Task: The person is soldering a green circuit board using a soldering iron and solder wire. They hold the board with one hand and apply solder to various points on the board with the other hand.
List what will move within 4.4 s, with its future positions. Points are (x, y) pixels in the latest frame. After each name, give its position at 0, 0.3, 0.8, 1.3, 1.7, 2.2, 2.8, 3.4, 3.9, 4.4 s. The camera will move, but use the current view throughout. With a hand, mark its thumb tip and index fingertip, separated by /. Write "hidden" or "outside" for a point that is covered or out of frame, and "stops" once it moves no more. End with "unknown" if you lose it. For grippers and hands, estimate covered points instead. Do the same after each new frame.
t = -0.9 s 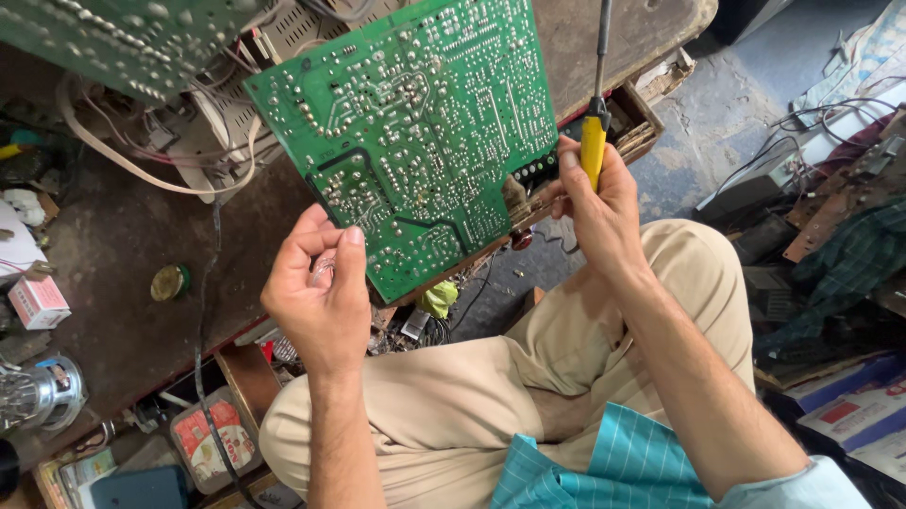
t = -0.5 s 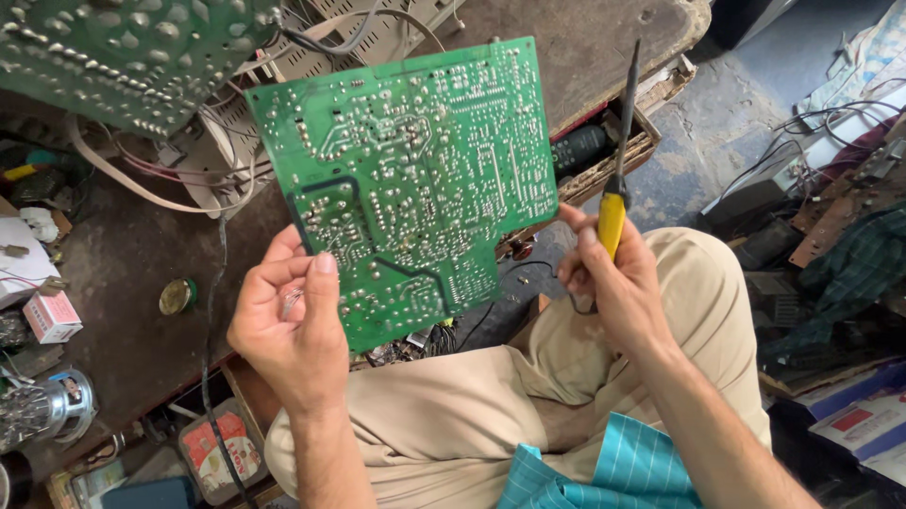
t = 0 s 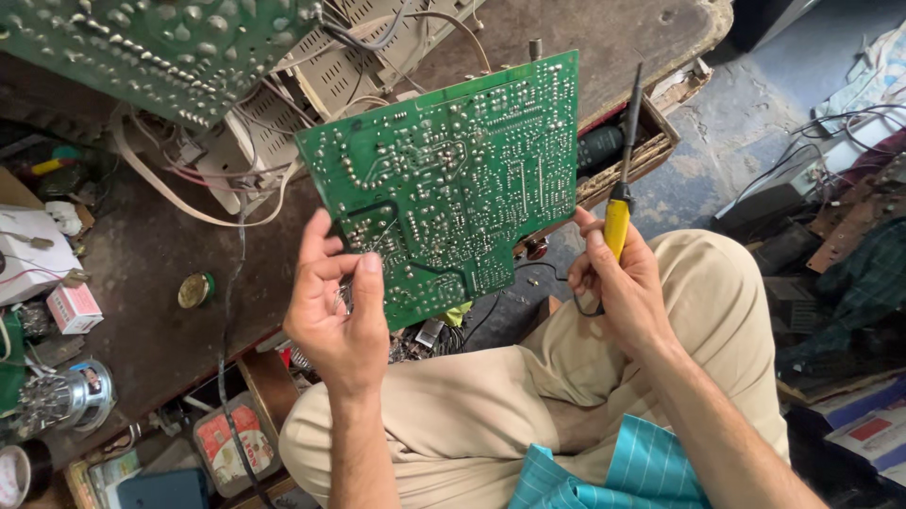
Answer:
green circuit board: (450, 184) (452, 173) (455, 166) (450, 168) (444, 168) (447, 167) (456, 167) stops
yellow-handled soldering iron: (620, 191) (628, 180) (592, 172) (527, 162) (522, 155) (522, 153) (565, 196) (547, 215) (550, 220) (547, 230)
coil of solder wire: (348, 283) (364, 245) (387, 223) (386, 219) (401, 254) (379, 202) (400, 191) (396, 186) (397, 191) (406, 210)
left hand: (373, 260)/(365, 260) (392, 221)/(375, 224) (412, 202)/(395, 207) (410, 200)/(395, 204) (419, 217)/(401, 221) (406, 176)/(386, 184) (421, 165)/(404, 180) (416, 154)/(401, 171) (420, 164)/(403, 178) (421, 188)/(409, 202)
right hand: (599, 236)/(586, 232) (602, 228)/(592, 223) (575, 224)/(568, 214) (519, 210)/(513, 199) (511, 207)/(504, 184) (511, 203)/(503, 184) (571, 251)/(593, 211) (570, 252)/(582, 221) (572, 261)/(581, 228) (571, 267)/(579, 237)

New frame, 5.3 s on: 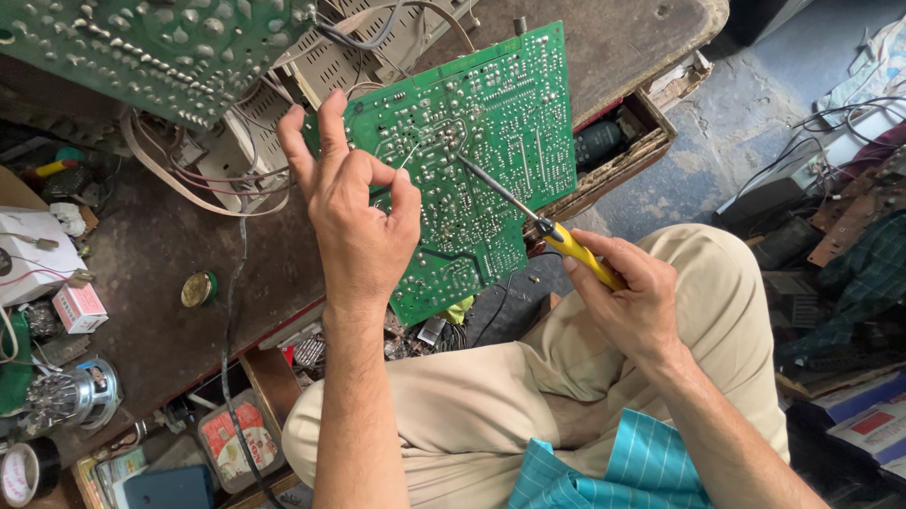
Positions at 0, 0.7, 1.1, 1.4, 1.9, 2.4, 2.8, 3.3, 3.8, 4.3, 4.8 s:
yellow-handled soldering iron: (545, 226) (542, 210) (535, 203) stops
coil of solder wire: (386, 195) (404, 188) (405, 182) (406, 181) (407, 182) (408, 180) (408, 180) (407, 180) (407, 179) (405, 189) (396, 183)
left hand: (396, 176)/(384, 188) (422, 169)/(407, 186) (424, 159)/(407, 176) (423, 160)/(408, 176) (425, 158)/(409, 177) (423, 158)/(407, 174) (424, 158)/(408, 175) (426, 159)/(409, 177) (425, 156)/(409, 173) (420, 163)/(408, 175) (406, 160)/(396, 170)
right hand: (570, 262)/(577, 232) (569, 248)/(574, 218) (561, 240)/(566, 209) stops

